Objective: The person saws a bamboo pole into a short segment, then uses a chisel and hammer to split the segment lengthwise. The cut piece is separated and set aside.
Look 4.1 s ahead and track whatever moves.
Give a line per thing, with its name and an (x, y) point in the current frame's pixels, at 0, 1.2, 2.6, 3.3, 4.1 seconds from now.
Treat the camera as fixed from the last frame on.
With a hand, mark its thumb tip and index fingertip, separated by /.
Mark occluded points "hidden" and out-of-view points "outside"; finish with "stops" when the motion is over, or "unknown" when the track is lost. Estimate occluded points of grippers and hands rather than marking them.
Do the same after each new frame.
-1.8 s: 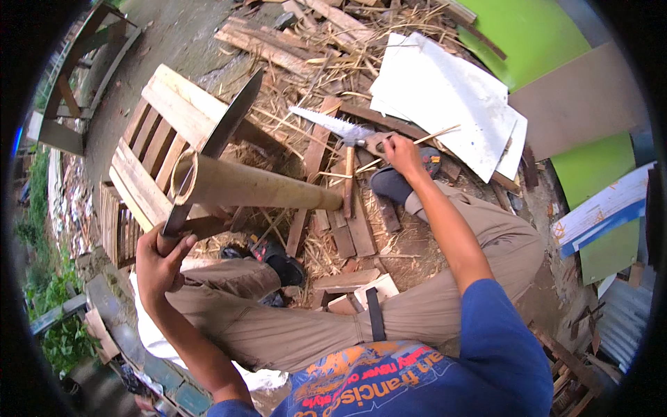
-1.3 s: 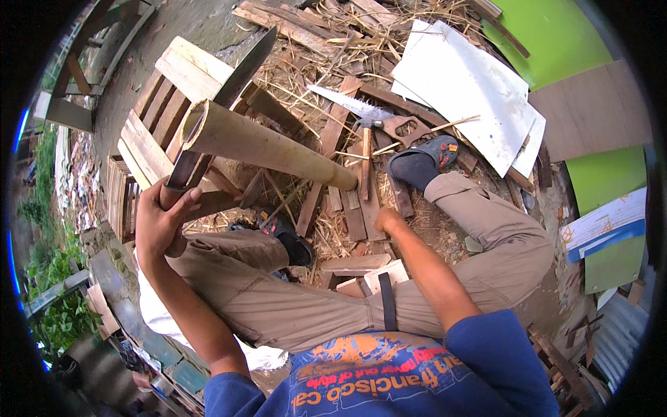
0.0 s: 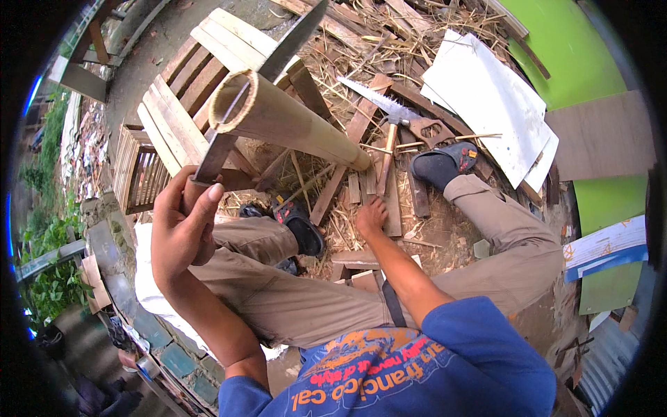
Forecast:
machete with wooden handle: (250, 92) (299, 105) (373, 157) (400, 116) (386, 116)
bamboo segment: (290, 123) (327, 137) (379, 171) (394, 147) (385, 150)
thick brown wooden plank: (390, 200) (392, 183) (481, 198) (553, 159) hidden
left hand: (219, 186)/(214, 171) (265, 183)/(243, 193) (326, 221)/(305, 210) (338, 173)/(317, 159) (320, 158)/(302, 159)
right hand: (367, 209)/(377, 196) (380, 203)/(403, 188) (483, 228)/(464, 206) (501, 236)/(533, 191) (594, 237)/(618, 174)

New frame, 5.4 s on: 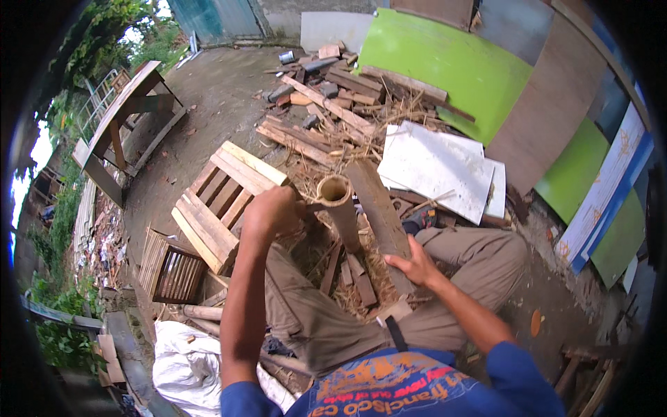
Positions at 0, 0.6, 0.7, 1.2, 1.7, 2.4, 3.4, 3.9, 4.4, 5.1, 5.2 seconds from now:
machete with wooden handle: (318, 205) (308, 200) (310, 198) (302, 207) (307, 208) (332, 212) (339, 199) (342, 215) (336, 211) (326, 211) (327, 209)
bamboo segment: (342, 212) (328, 210) (332, 208) (321, 215) (326, 212) (335, 206) (338, 193) (354, 201) (351, 207) (339, 206) (341, 205)
thick brown wooden plank: (381, 222) (342, 155) (377, 119) (303, 153) (339, 156) (326, 244) (325, 241) (331, 246) (389, 215) (407, 142) (437, 107)
left hand: (296, 220)/(287, 214) (268, 231)/(259, 223) (273, 229)/(260, 219) (272, 239)/(262, 229) (272, 245)/(263, 232) (291, 252)/(278, 244) (291, 251)/(283, 241) (306, 261)/(290, 229) (312, 243)/(303, 238) (300, 241)/(295, 239) (301, 241)/(296, 238)
right hand: (387, 257)/(396, 237) (359, 246)/(363, 199) (348, 238)/(354, 188) (327, 261)/(325, 212) (360, 254)/(316, 222) (351, 264)/(337, 267) (358, 289)/(360, 269) (359, 288)/(366, 269) (403, 248)/(409, 245) (424, 203)/(420, 201) (430, 188)/(423, 182)

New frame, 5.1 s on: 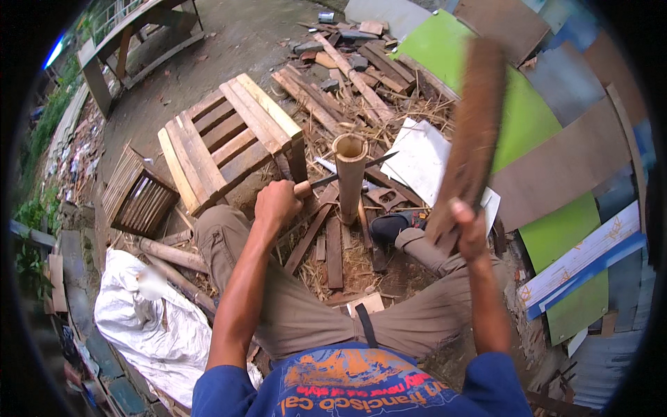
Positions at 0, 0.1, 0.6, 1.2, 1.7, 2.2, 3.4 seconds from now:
machete with wooden handle: (336, 177) (337, 176) (336, 182) (337, 163) (346, 189) (322, 182) (275, 194)
bamboo segment: (350, 177) (353, 177) (352, 182) (360, 158) (363, 186) (340, 179) (281, 182)
thick brown wooden plank: (469, 146) (519, 132) (424, 189) (457, 175) (448, 192) (420, 195) (343, 211)
left hand: (298, 199)/(293, 196) (299, 200)/(294, 196) (291, 202)/(288, 197) (290, 189)/(282, 183) (300, 209)/(295, 205) (273, 206)/(267, 198) (236, 231)/(230, 223)
right hand: (450, 207)/(441, 203) (464, 196)/(454, 187) (406, 247)/(411, 236) (442, 220)/(437, 213) (434, 236)/(429, 233) (407, 223)/(406, 227) (333, 289)/(349, 285)

